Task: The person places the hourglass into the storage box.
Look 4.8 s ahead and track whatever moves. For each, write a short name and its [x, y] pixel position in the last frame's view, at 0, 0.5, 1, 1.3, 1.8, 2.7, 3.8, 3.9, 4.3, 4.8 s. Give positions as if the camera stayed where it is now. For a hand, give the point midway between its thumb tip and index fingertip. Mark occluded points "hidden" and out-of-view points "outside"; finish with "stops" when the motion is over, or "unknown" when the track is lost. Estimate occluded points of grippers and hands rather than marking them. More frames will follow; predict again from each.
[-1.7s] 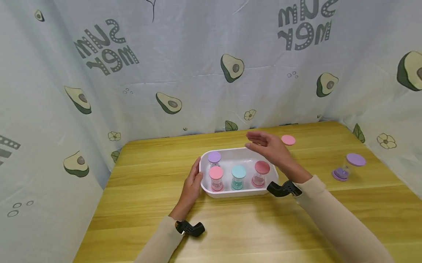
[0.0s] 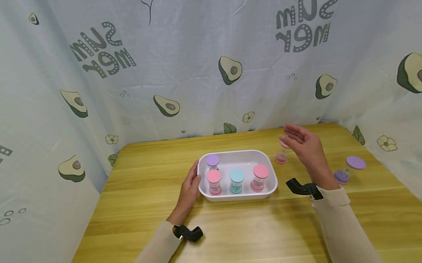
pink hourglass: [284, 151] [284, 151] [284, 151] [284, 151] [284, 151] [284, 150] [281, 146] [281, 145] [277, 144] [269, 144]
right hand: [293, 131] [297, 133] [297, 135] [296, 136] [294, 140] [294, 142] [293, 136] [292, 135] [286, 135] [279, 135]

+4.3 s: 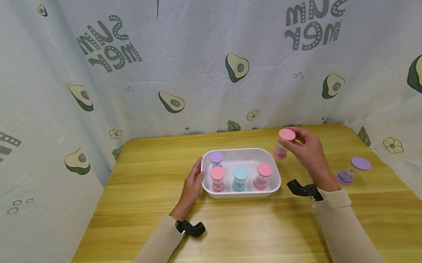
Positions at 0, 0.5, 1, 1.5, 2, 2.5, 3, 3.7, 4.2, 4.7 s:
pink hourglass: [284, 144] [276, 144] [267, 146] [258, 147] [250, 152] [243, 154] [239, 156] [236, 158] stops
right hand: [292, 135] [285, 135] [274, 137] [265, 139] [256, 145] [250, 149] [246, 151] [242, 153] [240, 155] [240, 157]

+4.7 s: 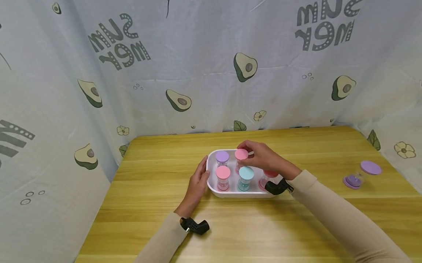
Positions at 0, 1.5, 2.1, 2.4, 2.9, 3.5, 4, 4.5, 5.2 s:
right hand: [246, 157] [258, 152] [275, 145] [284, 144] [298, 143] [314, 144] [329, 145] [345, 147] [365, 150]

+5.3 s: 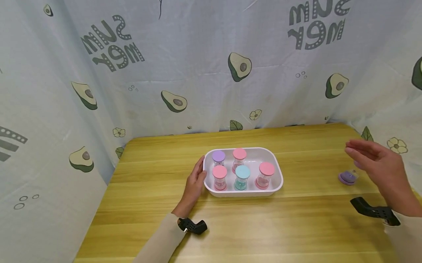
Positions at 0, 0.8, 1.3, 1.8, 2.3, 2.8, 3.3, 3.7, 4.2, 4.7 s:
purple hourglass: [355, 171] [355, 171] [355, 171] [355, 171] [355, 171] [357, 171] [357, 171] [354, 170] [344, 164] [328, 158]
right hand: [359, 147] [382, 150] [391, 154] [387, 159] [380, 163] [376, 164] [373, 166] [370, 164] [359, 157] [342, 150]

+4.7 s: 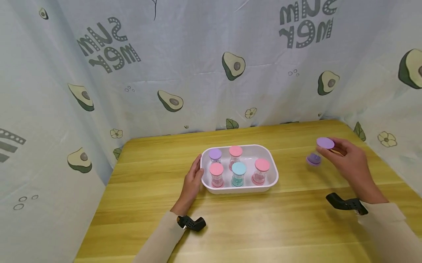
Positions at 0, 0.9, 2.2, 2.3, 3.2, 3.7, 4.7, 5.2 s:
purple hourglass: [319, 152] [297, 140] [266, 141] [265, 141] [256, 147] [255, 149] [255, 151] [254, 153]
right hand: [334, 145] [309, 131] [275, 132] [274, 133] [264, 140] [262, 143] stops

